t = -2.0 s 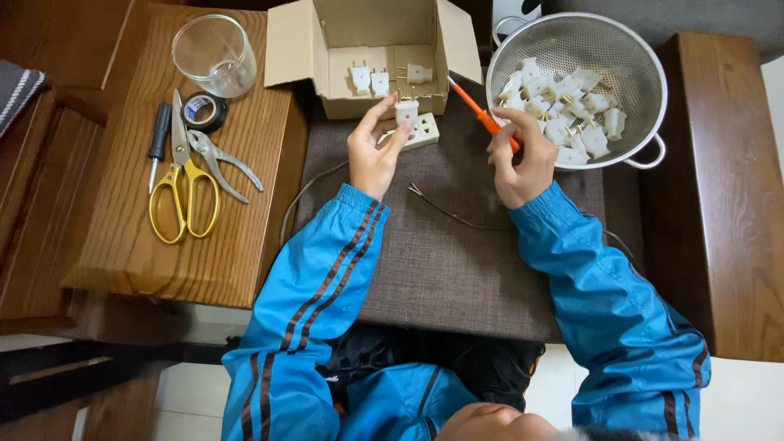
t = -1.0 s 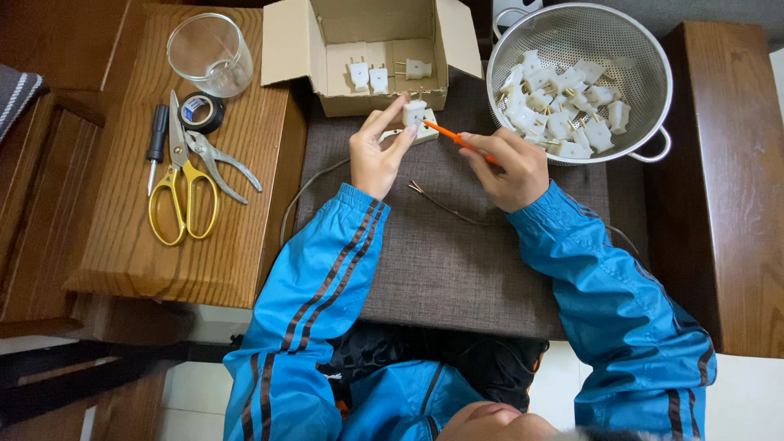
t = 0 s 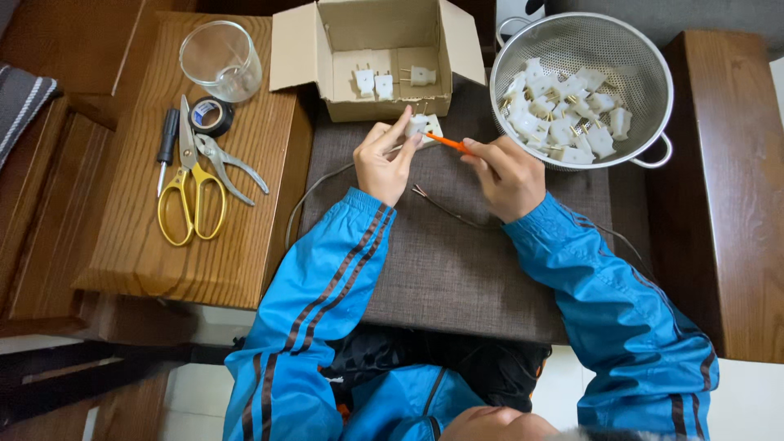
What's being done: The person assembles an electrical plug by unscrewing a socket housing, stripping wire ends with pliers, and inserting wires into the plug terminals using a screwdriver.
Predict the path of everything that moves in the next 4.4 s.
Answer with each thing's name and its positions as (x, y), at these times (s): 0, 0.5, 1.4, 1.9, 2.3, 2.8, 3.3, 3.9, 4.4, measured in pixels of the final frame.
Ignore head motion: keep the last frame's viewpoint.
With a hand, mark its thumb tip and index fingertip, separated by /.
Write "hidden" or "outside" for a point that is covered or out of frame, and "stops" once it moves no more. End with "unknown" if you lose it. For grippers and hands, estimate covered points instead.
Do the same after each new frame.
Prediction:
orange screwdriver: (463, 147) (467, 150) (474, 144) (471, 147) (471, 150) (473, 146) (473, 147) (485, 129) (468, 147)
white plug body: (419, 127) (419, 128) (423, 129) (421, 129) (424, 132) (424, 132) (425, 133) (443, 161) (437, 162)
left hand: (415, 135)/(406, 107) (419, 135)/(410, 108) (425, 137)/(413, 110) (425, 138)/(415, 112) (426, 141)/(417, 114) (426, 141)/(418, 114) (426, 142)/(418, 114) (446, 169)/(451, 145) (438, 163)/(443, 143)
right hand: (470, 154)/(468, 146) (472, 149)/(476, 140) (480, 149)/(491, 129) (483, 144)/(485, 129) (473, 154)/(479, 136) (476, 150)/(484, 133) (482, 151)/(486, 133) (498, 139)/(495, 137) (484, 157)/(483, 150)

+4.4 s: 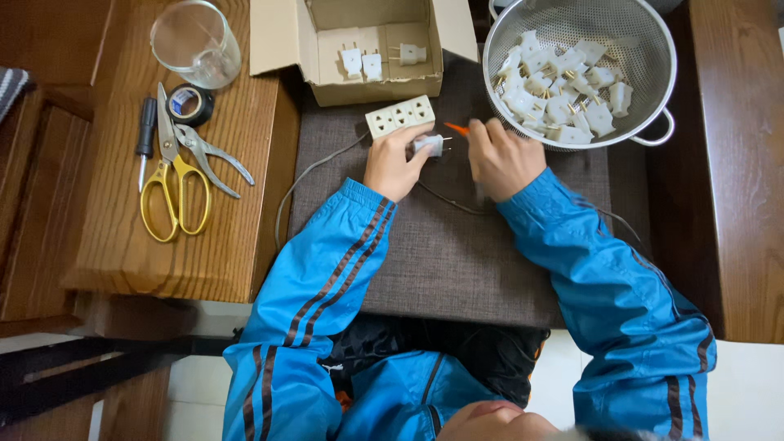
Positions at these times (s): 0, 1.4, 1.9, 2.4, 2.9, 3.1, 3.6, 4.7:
white plug body: (429, 146) (440, 135) (437, 140) (434, 145) (421, 148) (427, 145) (440, 160) (419, 153)
left hand: (430, 147)/(435, 126) (443, 147)/(434, 120) (442, 141)/(436, 117) (439, 138)/(435, 120) (430, 146)/(436, 134) (434, 142)/(439, 131) (428, 161)/(434, 148) (410, 157)/(422, 147)
right hand: (477, 140)/(476, 133) (441, 158)/(444, 124) (435, 165)/(439, 129) (439, 162)/(439, 123) (458, 147)/(452, 118) (458, 143)/(452, 119) (467, 139)/(457, 134) (451, 157)/(452, 153)

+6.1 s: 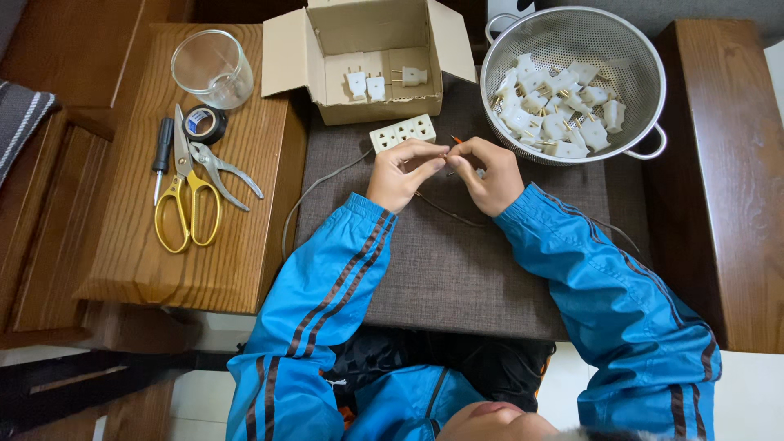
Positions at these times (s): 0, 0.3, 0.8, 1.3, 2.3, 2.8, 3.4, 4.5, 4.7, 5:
orange screwdriver: (457, 140) (456, 140) (455, 147) (437, 147) (441, 147) (446, 147) (448, 147) (456, 145) stops
brass plug pin: (446, 156) (431, 142) (411, 133) stops
left hand: (445, 160)/(447, 147) (427, 142)/(431, 136) (412, 135)/(410, 120) (406, 131)/(405, 111) (409, 133)/(408, 114) (409, 131)/(407, 112) (408, 132)/(408, 121) stops
right hand: (452, 154)/(449, 156) (459, 153)/(459, 140) (470, 169)/(470, 147) (460, 161)/(449, 146) (456, 155)/(450, 143) (456, 155)/(455, 140) (457, 151)/(456, 141) (472, 141)/(461, 135) (471, 143)/(466, 139) (466, 146)/(465, 140)

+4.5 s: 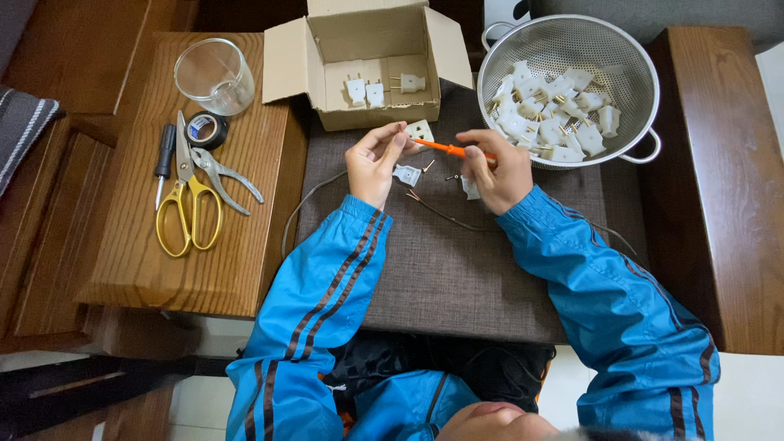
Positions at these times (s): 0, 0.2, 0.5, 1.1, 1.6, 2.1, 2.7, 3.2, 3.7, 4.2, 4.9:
right hand: (469, 145)/(458, 139) (468, 147)/(462, 144) (463, 150)/(462, 145) (473, 145)/(478, 129) (480, 138)/(470, 142) (478, 139)/(471, 140) (475, 142)/(469, 141) (473, 143)/(473, 137) (475, 141)/(474, 139) (472, 139)/(469, 137) (467, 148)/(465, 138)

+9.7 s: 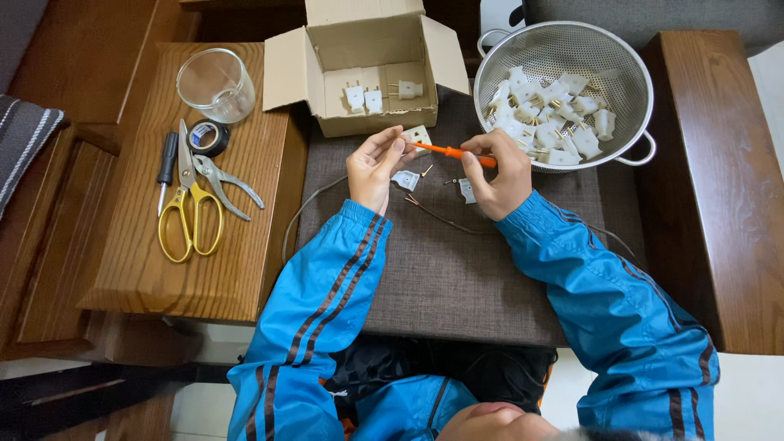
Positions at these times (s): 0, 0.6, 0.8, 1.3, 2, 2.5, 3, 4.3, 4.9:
brass plug pin: (403, 140) (400, 136) (399, 136) (404, 140) (429, 157) (437, 166) stops
left hand: (403, 140)/(399, 127) (398, 139)/(393, 128) (400, 140)/(391, 127) (403, 141)/(397, 128) (432, 159)/(426, 142) (437, 167)/(436, 152) stops
right hand: (467, 152)/(465, 148) (456, 161)/(454, 152) (455, 160)/(460, 154) (467, 160)/(480, 162) (448, 167)/(449, 157) (441, 171)/(441, 167) stops

